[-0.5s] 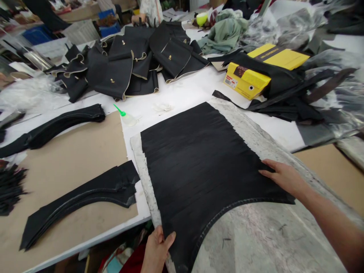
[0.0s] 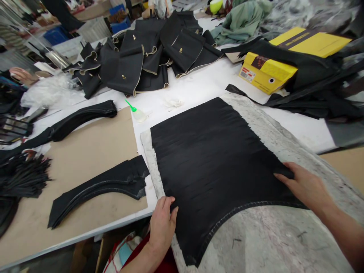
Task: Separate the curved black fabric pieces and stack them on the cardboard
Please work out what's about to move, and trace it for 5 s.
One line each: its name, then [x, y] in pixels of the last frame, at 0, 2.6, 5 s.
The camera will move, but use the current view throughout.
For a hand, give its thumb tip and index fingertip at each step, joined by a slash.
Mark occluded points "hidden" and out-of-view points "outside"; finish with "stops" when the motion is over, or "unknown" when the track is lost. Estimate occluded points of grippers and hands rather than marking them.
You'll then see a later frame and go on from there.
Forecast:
curved black fabric piece: [98, 183] [57, 185] [53, 159]
left hand: [173, 207]/[175, 202] [104, 187]/[107, 178] [30, 185]/[37, 184]

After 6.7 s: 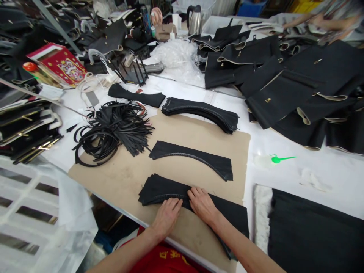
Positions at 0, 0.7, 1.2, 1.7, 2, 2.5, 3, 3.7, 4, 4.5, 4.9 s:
curved black fabric piece: [195, 197] [192, 197] [240, 164] [188, 192] [194, 193] [188, 193] [189, 192] [191, 154] [191, 153] [191, 154] [195, 154]
left hand: [177, 211]/[184, 201] [172, 210]/[178, 198] [174, 205]/[179, 197] [157, 171]/[171, 178] [152, 183]/[157, 186] [158, 202]/[156, 197] [156, 204]/[153, 200] [159, 146]/[156, 145] [158, 150]/[155, 144] stops
right hand: [193, 199]/[189, 196] [191, 198]/[188, 198] [246, 168]/[246, 168] [196, 199]/[193, 197] [197, 197]/[194, 197] [233, 199]/[237, 194] [236, 199]/[235, 198] [230, 167]/[231, 171] [228, 166]/[229, 170] stops

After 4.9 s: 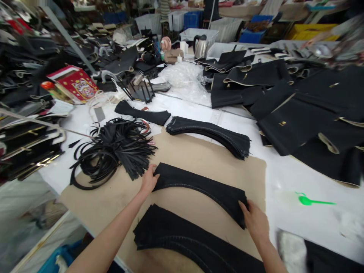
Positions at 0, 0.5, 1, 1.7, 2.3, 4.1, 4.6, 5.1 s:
curved black fabric piece: [196, 237] [196, 237] [196, 237] [196, 237] [199, 240] hidden hidden [204, 212]
left hand: [156, 175]/[155, 167] [156, 173]/[154, 166] [165, 177]/[168, 171] [174, 186]/[179, 179] [194, 261]/[205, 253] unknown
right hand: [239, 201]/[241, 204] [238, 200]/[240, 203] [243, 202]/[244, 200] [249, 205]/[244, 202] [221, 259]/[214, 248] unknown

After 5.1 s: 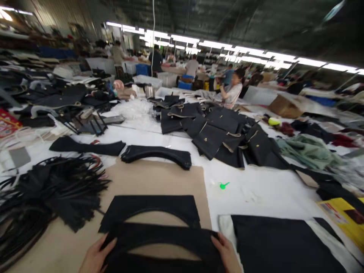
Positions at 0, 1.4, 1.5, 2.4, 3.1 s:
curved black fabric piece: [162, 233] [157, 208] [157, 208] [154, 210] [157, 208]
right hand: [212, 236]/[211, 233] [188, 211]/[193, 205] [188, 211]/[193, 206] [192, 214]/[194, 206] [191, 222]/[189, 216]

